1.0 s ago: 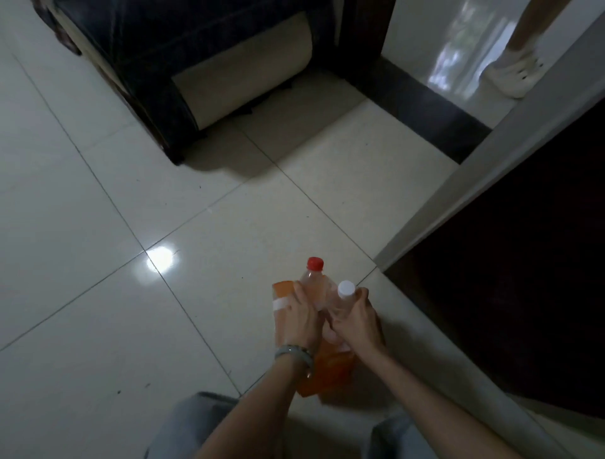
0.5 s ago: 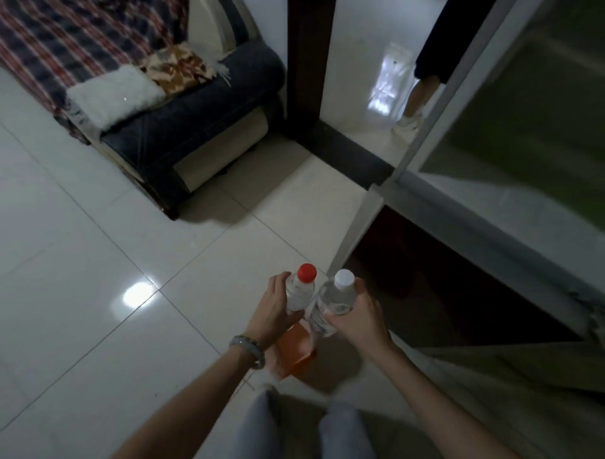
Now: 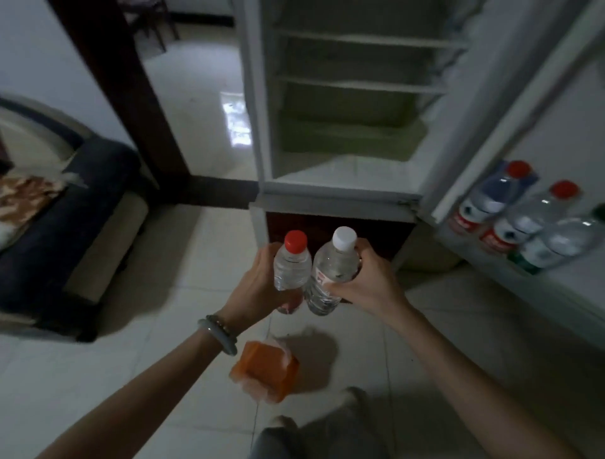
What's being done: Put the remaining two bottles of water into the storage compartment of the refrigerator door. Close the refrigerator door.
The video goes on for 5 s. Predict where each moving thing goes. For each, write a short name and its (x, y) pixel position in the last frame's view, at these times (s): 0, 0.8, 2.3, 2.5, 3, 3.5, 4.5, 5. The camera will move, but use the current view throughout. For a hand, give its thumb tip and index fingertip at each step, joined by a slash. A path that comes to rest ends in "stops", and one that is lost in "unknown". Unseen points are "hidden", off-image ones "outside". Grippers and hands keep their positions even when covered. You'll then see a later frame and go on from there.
red-capped water bottle: (292, 271) (599, 249) (571, 265) (565, 264) (565, 264) (565, 264) (565, 264) hidden
white-capped water bottle: (332, 271) outside outside stops
upper refrigerator door: (553, 151) (553, 151) (553, 151) (553, 151) (553, 151) outside outside (521, 320)
left hand: (307, 287)/(293, 254) outside outside outside (574, 345)/(602, 309) (553, 355)/(583, 317) (398, 392)/(420, 345) outside/(400, 408)
right hand: (321, 283)/(339, 246) outside outside outside outside outside outside outside/(546, 437)

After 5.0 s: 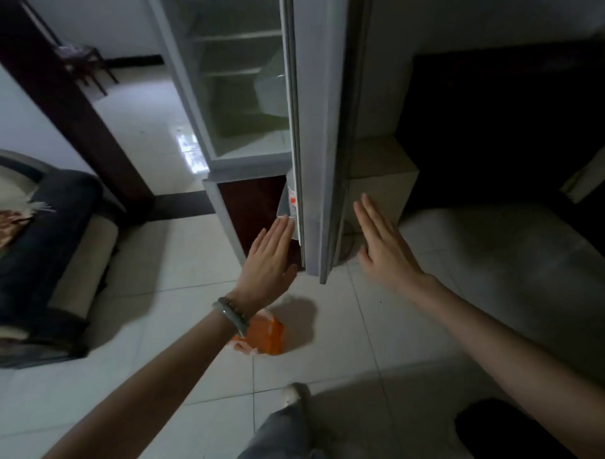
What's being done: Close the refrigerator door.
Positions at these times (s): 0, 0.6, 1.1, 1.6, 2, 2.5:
upper refrigerator door: (320, 133) (277, 90) (261, 60) (246, 42) stops
left hand: (297, 263)/(291, 219) (242, 209)/(212, 163) (198, 179)/(169, 134) (188, 145)/(156, 109) (193, 131)/(167, 97) (189, 133)/(167, 98)
right hand: (361, 245)/(359, 199) (289, 206)/(277, 164) (227, 170)/(214, 132) (221, 143)/(202, 111) (219, 127)/(203, 97) (220, 128)/(204, 99)

